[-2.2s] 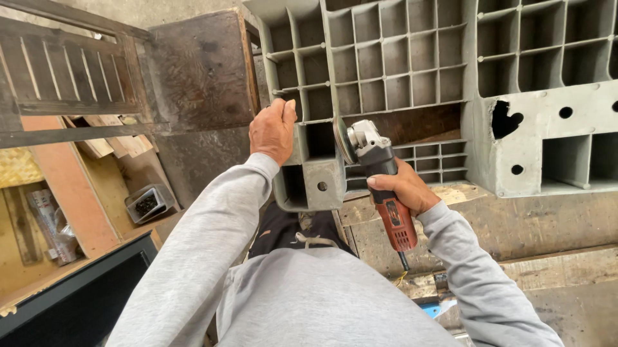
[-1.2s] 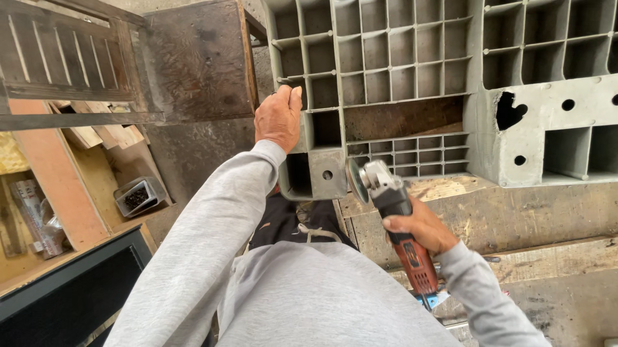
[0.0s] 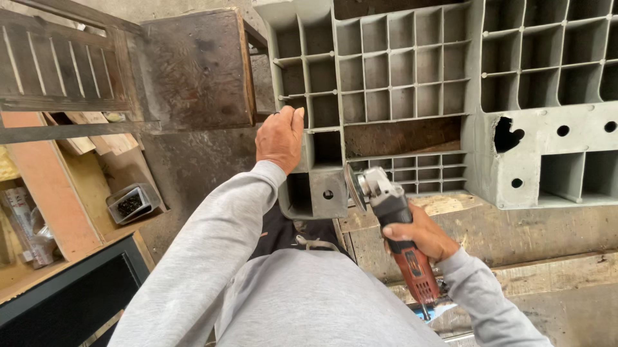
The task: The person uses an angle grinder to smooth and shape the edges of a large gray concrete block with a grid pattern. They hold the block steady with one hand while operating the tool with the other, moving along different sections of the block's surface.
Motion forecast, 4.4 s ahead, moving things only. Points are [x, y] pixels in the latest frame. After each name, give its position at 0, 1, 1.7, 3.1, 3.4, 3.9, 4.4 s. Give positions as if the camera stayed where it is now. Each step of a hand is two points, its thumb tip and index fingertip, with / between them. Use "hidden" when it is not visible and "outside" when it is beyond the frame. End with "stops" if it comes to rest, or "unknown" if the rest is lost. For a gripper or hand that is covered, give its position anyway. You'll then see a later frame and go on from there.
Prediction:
red and black angle grinder: [399, 227] [394, 249] [389, 214] [385, 190] [389, 198] [393, 212] [391, 193]
right hand: [381, 223]/[381, 206] [382, 251]/[383, 237] [375, 217]/[378, 208] [376, 196]/[380, 182] [377, 206]/[381, 189] [380, 214]/[383, 200] [383, 190]/[382, 187]

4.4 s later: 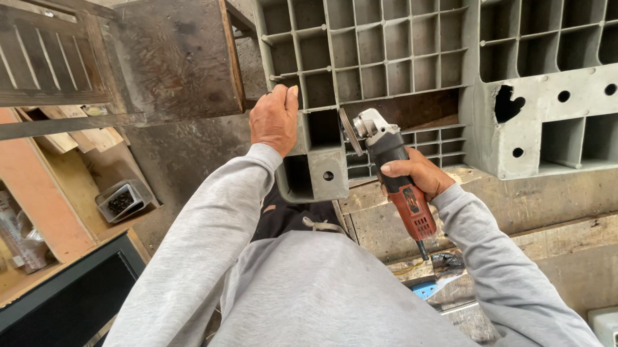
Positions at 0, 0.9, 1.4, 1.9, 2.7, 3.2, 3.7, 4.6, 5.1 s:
red and black angle grinder: [393, 172] [399, 230] outside outside outside [301, 311] [279, 283] [265, 277] [270, 261]
narrow gray ribbed plastic piece: hidden hidden [500, 17] [436, 92] [351, 194] [355, 193] [351, 187] stops
left hand: [294, 89]/[285, 104] [299, 93]/[289, 102] [478, 52]/outside unknown
right hand: [385, 170]/[383, 167] [393, 232]/[387, 220] [394, 308]/[386, 280] outside outside/[325, 342] [293, 310]/[306, 296] [274, 282]/[288, 269] [268, 275]/[279, 259] [267, 258]/[275, 244]

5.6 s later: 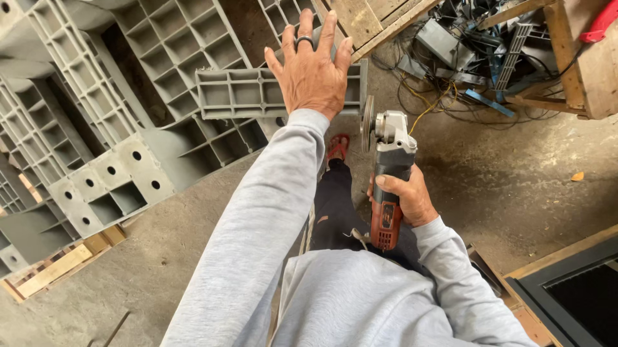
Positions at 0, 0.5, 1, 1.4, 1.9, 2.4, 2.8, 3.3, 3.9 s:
right hand: [376, 174]/[372, 164] [374, 173]/[376, 162] [372, 171]/[375, 161] [372, 170]/[374, 159] [371, 165]/[376, 154] [372, 162]/[377, 150] [376, 173]/[371, 167] [378, 171]/[375, 162] [376, 168]/[373, 157]

